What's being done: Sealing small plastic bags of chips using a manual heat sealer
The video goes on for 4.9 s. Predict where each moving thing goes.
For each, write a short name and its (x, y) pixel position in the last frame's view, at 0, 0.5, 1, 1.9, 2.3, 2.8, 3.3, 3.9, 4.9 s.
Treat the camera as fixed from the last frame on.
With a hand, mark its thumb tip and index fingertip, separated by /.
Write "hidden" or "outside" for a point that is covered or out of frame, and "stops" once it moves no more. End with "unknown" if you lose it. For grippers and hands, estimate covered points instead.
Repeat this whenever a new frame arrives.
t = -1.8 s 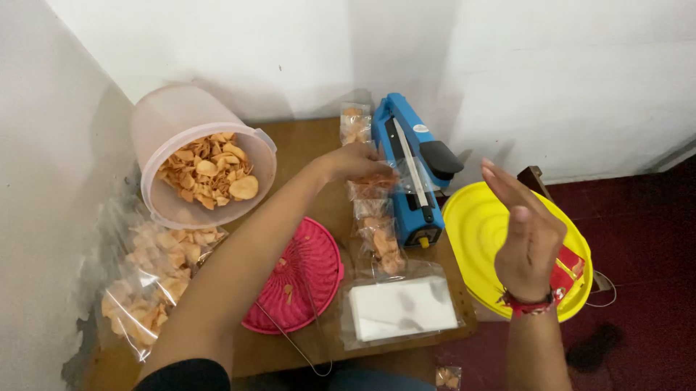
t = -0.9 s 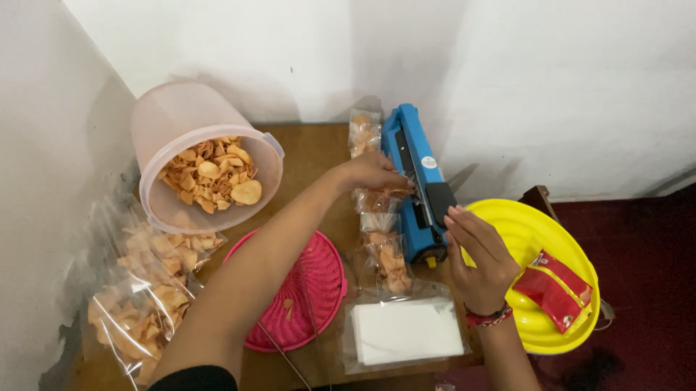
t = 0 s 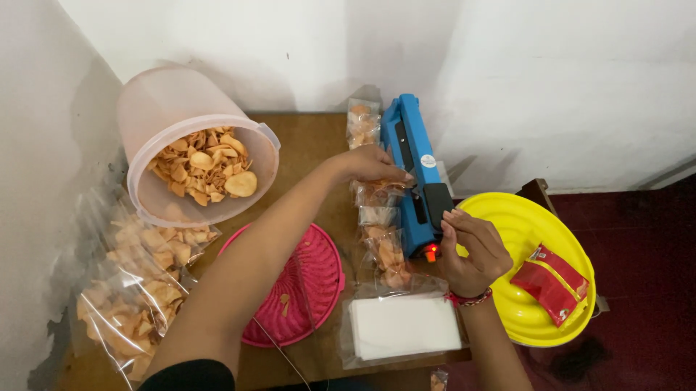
small clear bag of chips: (388, 188) (388, 188) (390, 187) (392, 197) (365, 247) (335, 283) (306, 309) (293, 303) (329, 166)
left hand: (407, 178)/(393, 179) (408, 179)/(394, 179) (410, 178)/(395, 180) (405, 201)/(400, 181) (376, 282)/(351, 197) (319, 300)/(324, 267) (311, 335)/(318, 289) (293, 316)/(295, 274) (187, 298)/(163, 234)
right hand: (444, 221)/(443, 222) (446, 223)/(446, 220) (446, 218)/(447, 219) (489, 242)/(475, 247) (391, 244)/(393, 239) (367, 269)/(369, 263) (328, 267)/(328, 267) (313, 265)/(314, 245) (353, 133)/(347, 131)

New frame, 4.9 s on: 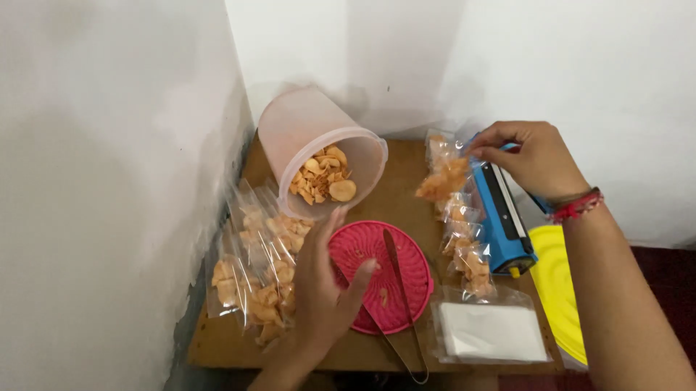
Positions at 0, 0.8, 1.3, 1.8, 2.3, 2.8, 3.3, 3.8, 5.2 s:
small clear bag of chips: (446, 178) (414, 146) stops
small clear bag of chips: (268, 320) (268, 320) (268, 320) (252, 302) (393, 306) (417, 323) (424, 322) (443, 291) (482, 201)
left hand: (370, 259)/(341, 212) (279, 295)/(252, 275) (259, 291)/(220, 280) (259, 304)/(247, 299) (400, 324)/(388, 290) (400, 299)/(410, 298) (433, 302)/(436, 294) (466, 326)/(453, 300) (498, 198)/(484, 199)
right hand: (476, 152)/(470, 151) (428, 123)/(418, 126) (410, 119)/(416, 109) (384, 297)/(382, 279) (412, 297)/(408, 291) (452, 295)/(446, 293) (460, 291)/(450, 282) (493, 277)/(489, 275) (568, 230)/(561, 210)

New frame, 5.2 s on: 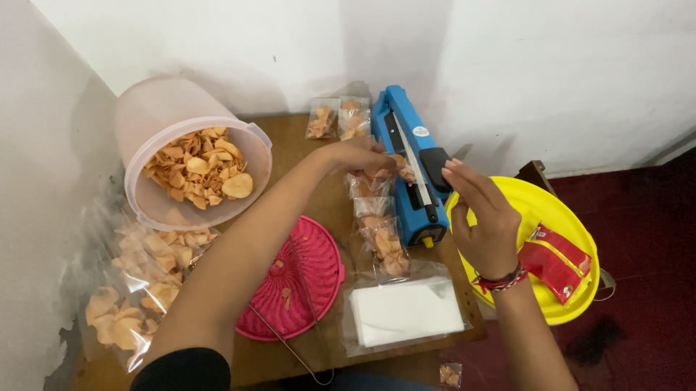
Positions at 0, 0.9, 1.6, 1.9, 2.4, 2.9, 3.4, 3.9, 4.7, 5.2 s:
small clear bag of chips: (394, 168) (392, 169) (387, 171) (384, 169) (386, 169) (386, 168) (393, 169) (398, 164) (353, 267) (317, 301)
left hand: (399, 164)/(387, 168) (397, 166)/(383, 166) (401, 153)/(384, 162) (388, 119)/(385, 160) (383, 117)/(384, 159) (394, 134)/(384, 158) (392, 159)/(383, 161) (399, 153)/(396, 158) (332, 290)/(327, 255) (298, 328)/(303, 299)
right hand: (457, 193)/(443, 172) (452, 205)/(438, 189) (455, 208)/(433, 204) (454, 207)/(433, 202) (457, 207)/(435, 203) (455, 205)/(435, 201) (458, 197)/(469, 164) (486, 214)/(498, 187) (379, 243)/(370, 224) (327, 251)/(332, 261)

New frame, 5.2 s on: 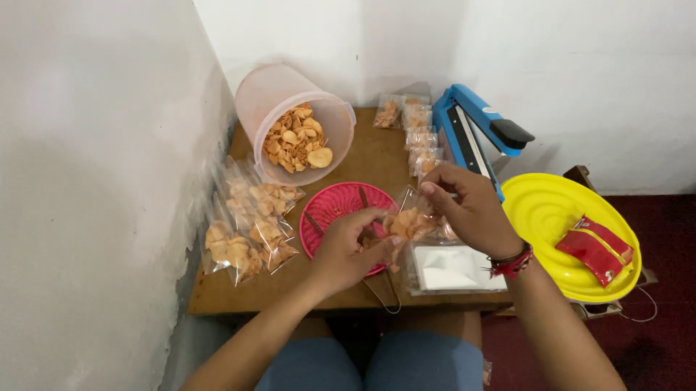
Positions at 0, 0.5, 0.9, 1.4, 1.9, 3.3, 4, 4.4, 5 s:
small clear bag of chips: (408, 224) (398, 226) (395, 225) (394, 232) (381, 235) (379, 128) (374, 138) stops
small clear bag of chips: (244, 257) (244, 257) (244, 257) (244, 257) (244, 257) (244, 257) (237, 241) (322, 225) (389, 240)
left hand: (394, 240)/(395, 223) (390, 243)/(385, 221) (384, 241)/(377, 220) (387, 245)/(385, 223) (375, 244)/(377, 228) (246, 242)/(215, 243) (234, 220)/(234, 226) (299, 197)/(296, 198) (378, 204)/(375, 199)
right hand: (422, 183)/(421, 194) (416, 189)/(428, 216) (405, 194)/(424, 217) (392, 193)/(414, 210) (378, 194)/(393, 212) (382, 104)/(385, 93) (404, 209)/(393, 200) (353, 206)/(343, 187) (423, 201)/(420, 204)

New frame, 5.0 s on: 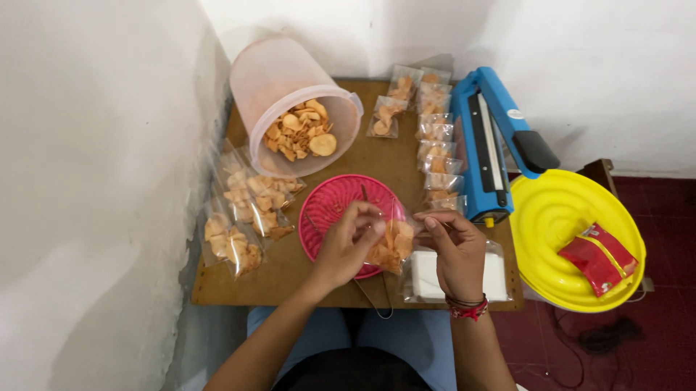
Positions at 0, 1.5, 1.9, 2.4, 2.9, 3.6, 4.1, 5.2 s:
small clear bag of chips: (390, 241) (456, 159) (460, 161) (458, 159) stops
left hand: (381, 223)/(379, 212) (455, 161)/(453, 153) (446, 133)/(449, 151) (442, 126)/(452, 151) stops
right hand: (428, 219)/(425, 221) (542, 192)/(564, 159) (532, 191)/(544, 163) (533, 201)/(531, 178) (529, 206)/(524, 184) (524, 209)/(518, 190) (520, 213)/(515, 194) (519, 211)/(509, 199)

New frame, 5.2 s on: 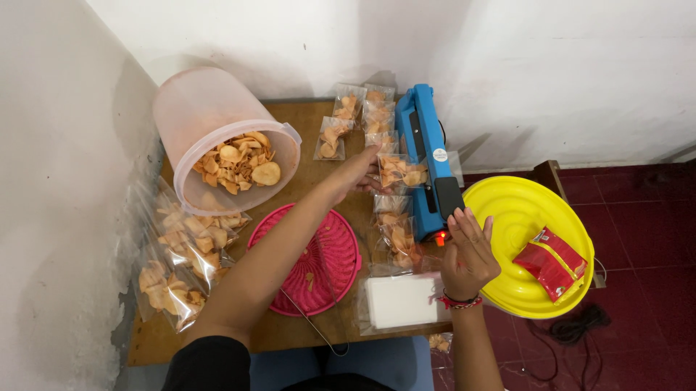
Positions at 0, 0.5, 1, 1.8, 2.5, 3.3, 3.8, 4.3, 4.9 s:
small clear bag of chips: (403, 172) (404, 172) (405, 172) (406, 166) (396, 178) (342, 242) (320, 255) (319, 226) (335, 141)
left hand: (380, 143)/(392, 167) (382, 143)/(393, 166) (391, 160)/(390, 167) (399, 158)/(396, 164) (379, 178)/(383, 177) (324, 254)/(328, 229) (303, 268)/(303, 246) (273, 271)/(269, 243) (184, 306)/(178, 293)
right hand: (460, 230)/(448, 219) (461, 229)/(449, 219) (461, 233)/(452, 215) (497, 243)/(501, 226) (470, 250)/(468, 234) (377, 198)/(379, 232) (347, 214)/(355, 239) (343, 209)/(339, 201) (343, 121)/(340, 124)

